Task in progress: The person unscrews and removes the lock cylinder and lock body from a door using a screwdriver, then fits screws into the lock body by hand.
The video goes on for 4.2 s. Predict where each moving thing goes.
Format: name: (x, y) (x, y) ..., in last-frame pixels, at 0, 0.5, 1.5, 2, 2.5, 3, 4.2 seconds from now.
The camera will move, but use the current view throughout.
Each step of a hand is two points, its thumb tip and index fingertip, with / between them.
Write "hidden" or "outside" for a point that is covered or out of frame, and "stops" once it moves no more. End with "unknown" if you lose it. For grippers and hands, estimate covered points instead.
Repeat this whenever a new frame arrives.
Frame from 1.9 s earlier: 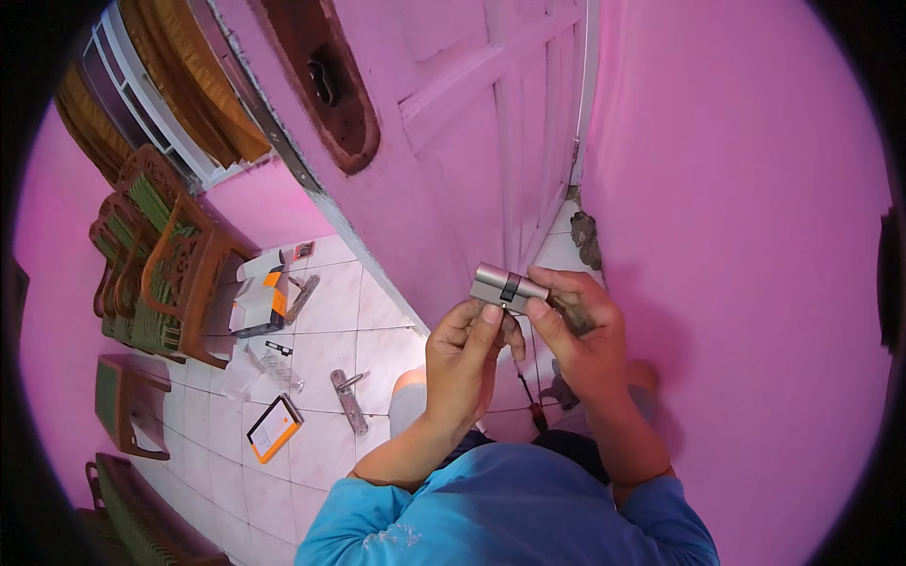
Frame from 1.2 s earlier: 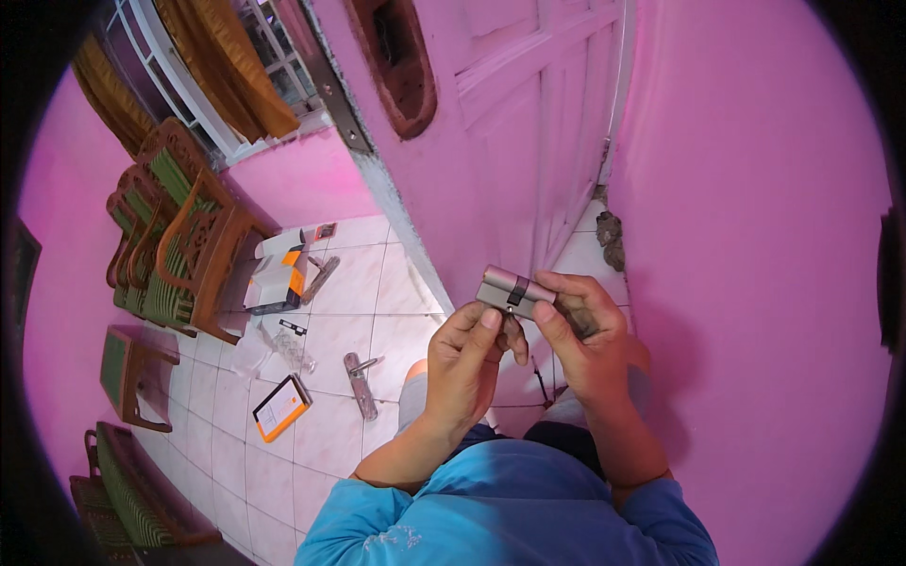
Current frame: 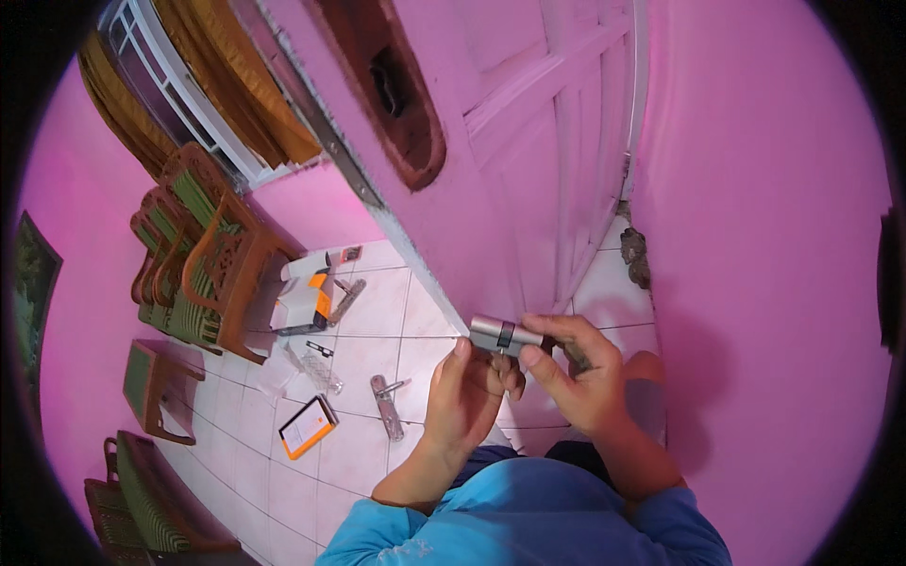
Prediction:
silver lock cylinder: (505, 337) (489, 358) (501, 342) (498, 347) (506, 351) (499, 387) (401, 370)
left hand: (451, 341)/(495, 339) (458, 367)/(482, 357) (482, 361)/(484, 350) (480, 366)/(485, 350) (491, 368)/(491, 359) (488, 392)/(489, 379) (390, 367)/(401, 364)
right hand: (527, 353)/(529, 316) (508, 385)/(517, 350) (524, 370)/(523, 337) (522, 372)/(520, 341) (529, 374)/(526, 344) (552, 373)/(542, 356) (542, 426)/(539, 421)

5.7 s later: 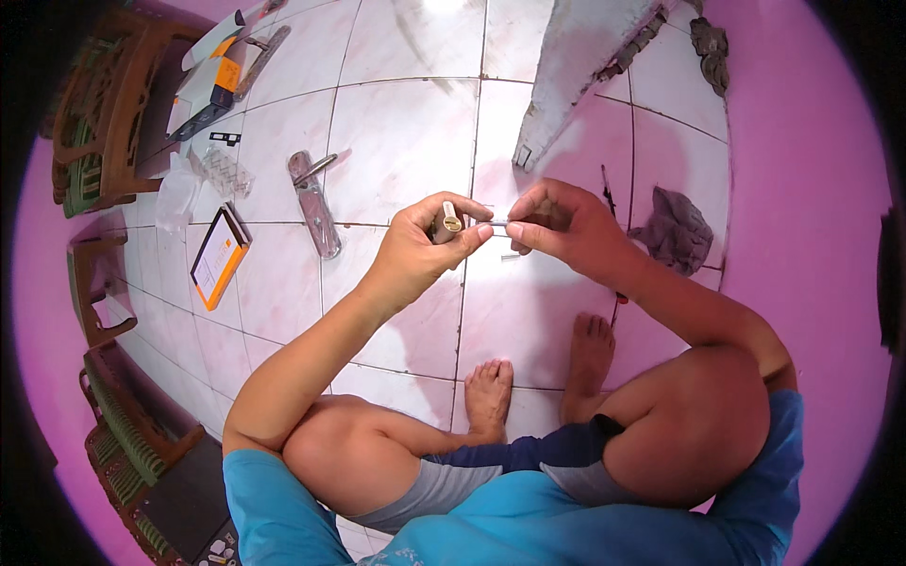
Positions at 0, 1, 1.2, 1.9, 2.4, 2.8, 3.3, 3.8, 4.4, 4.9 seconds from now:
silver lock cylinder: (447, 222) (452, 213) (458, 214) (468, 216) (476, 219) (475, 227) (474, 225) (474, 227) (473, 225) (460, 224)
long thin screw: (497, 224) (506, 216) (509, 217) (513, 217) (519, 219) (520, 223) (520, 222) (519, 224) (520, 226) (517, 220)
left hand: (487, 234)/(483, 216) (494, 219)/(489, 211) (498, 218)/(493, 210) (506, 221)/(503, 215) (518, 225)/(514, 224) (516, 231)/(512, 232) (514, 229)/(508, 230) (516, 229)/(510, 233) (512, 222)/(510, 227) (499, 218)/(500, 219)
right hand: (515, 229)/(517, 219) (522, 234)/(523, 227) (524, 232)/(520, 227) (528, 232)/(515, 232) (526, 238)/(521, 233) (534, 217)/(522, 219) (537, 214)/(526, 213) (533, 222)/(528, 220) (535, 219)/(524, 222) (536, 211)/(524, 218)

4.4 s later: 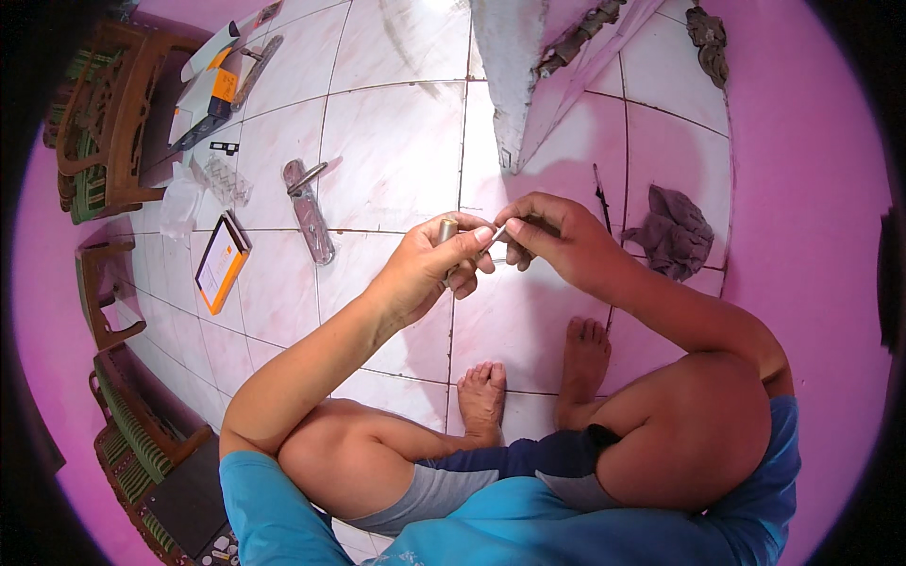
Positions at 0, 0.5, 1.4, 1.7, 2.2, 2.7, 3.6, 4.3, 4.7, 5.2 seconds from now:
silver lock cylinder: (447, 233) (433, 233) (430, 233) (431, 234) (429, 232) (433, 232) (439, 232) (441, 233) (437, 229) (433, 226)
left hand: (486, 230)/(487, 234) (472, 226)/(475, 227) (470, 234)/(458, 235) (470, 235)/(458, 237) (465, 230)/(455, 233) (468, 234)/(456, 236) (472, 236)/(458, 237) (474, 235)/(462, 237) (472, 231)/(460, 236) (468, 229)/(455, 233)
right hand: (512, 225)/(502, 229) (513, 218)/(504, 224) (505, 215)/(509, 237) (506, 219)/(509, 241) (506, 215)/(505, 229) (508, 203)/(513, 247) (506, 224)/(514, 249) (517, 225)/(505, 216) (520, 219)/(503, 213) (512, 211)/(519, 226)

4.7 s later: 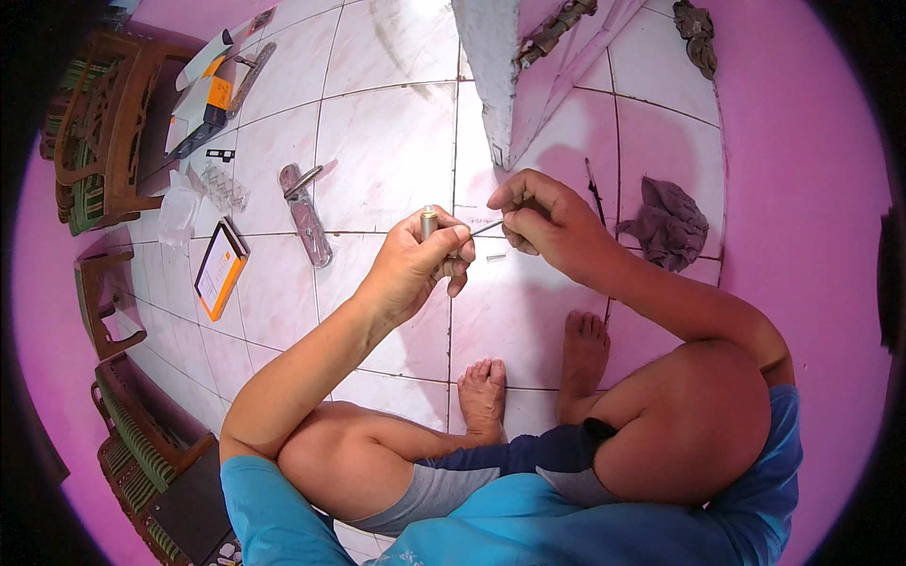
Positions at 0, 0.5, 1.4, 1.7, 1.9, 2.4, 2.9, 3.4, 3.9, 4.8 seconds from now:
silver lock cylinder: (429, 225) (425, 223) (304, 90) hidden hidden hidden hidden hidden hidden hidden
left hand: (463, 225)/(452, 231) (460, 224)/(447, 228) (349, 68)/(345, 88) unknown
right hand: (511, 212)/(494, 207) (503, 205)/(511, 220) (557, 140)/(555, 151) (609, 52)/(597, 83) (654, 49)/(654, 87) (520, 221)/(527, 223) (522, 223)/(527, 215) (515, 219)/(523, 215) unknown

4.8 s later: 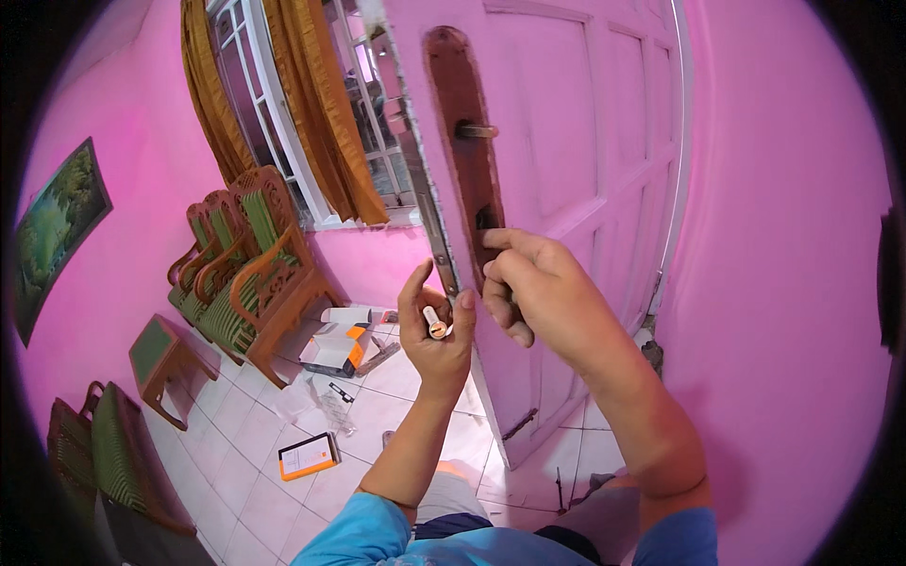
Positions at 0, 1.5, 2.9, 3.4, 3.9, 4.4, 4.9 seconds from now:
silver lock cylinder: (436, 324) (445, 310) (358, 184) (334, 210) (470, 436) (509, 487) hidden
square metal spindle: (478, 130) (478, 130) (470, 136) (401, 152) (475, 446) hidden hidden
left hand: (465, 294)/(424, 262) (466, 277)/(444, 259) (442, 129)/(477, 134) (400, 150)/(414, 167) (481, 433)/(477, 440) (499, 486)/(497, 487) (498, 493)/(494, 492)
right hand: (500, 259)/(481, 243) (482, 253)/(501, 234) (505, 126)/(518, 134) (454, 208)/(529, 114) (574, 310)/(606, 259) (599, 410)/(623, 371) (575, 428)/(587, 402)

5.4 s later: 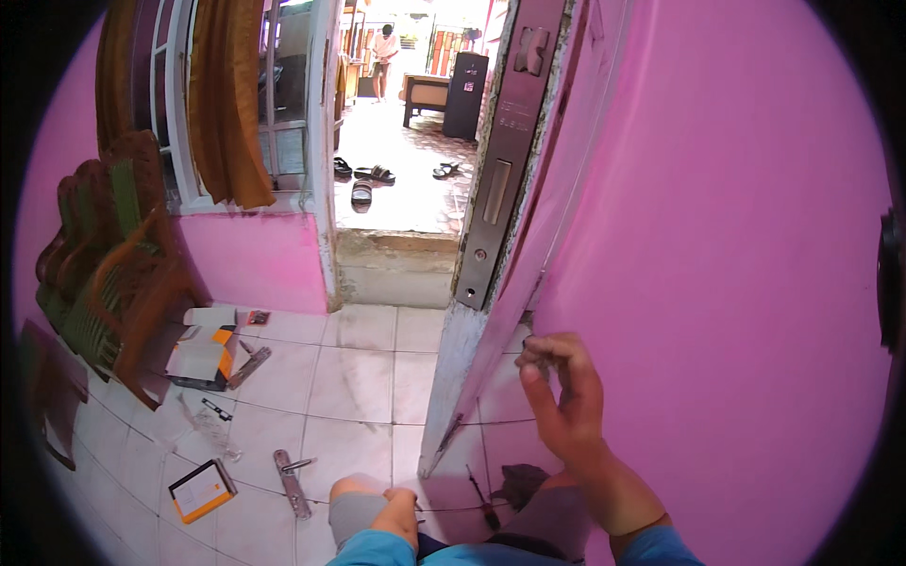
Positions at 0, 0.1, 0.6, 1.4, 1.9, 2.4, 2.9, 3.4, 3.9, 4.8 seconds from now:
metal mortise lock body: (510, 149) (510, 149) (510, 149) (462, 109) (449, 124) (414, 138) (295, 262) (328, 350) (360, 368) (344, 389)
left hand: (413, 497)/(405, 496) (410, 478)/(403, 479) (476, 242)/(443, 206) (488, 206)/(457, 189) (468, 205)/(429, 191) (414, 225)/(369, 200) (281, 350)/(286, 315) (304, 395)/(324, 365) (358, 448)/(341, 389) (371, 459)/(364, 414)
right hand: (527, 370)/(536, 347) (523, 348)/(534, 329) (494, 322)/(497, 291) (458, 324)/(479, 292) (442, 318)/(469, 300) (422, 347)/(447, 328) (380, 438)/(392, 427) (393, 441)/(392, 400) (418, 433)/(408, 406) (421, 446)/(408, 416)

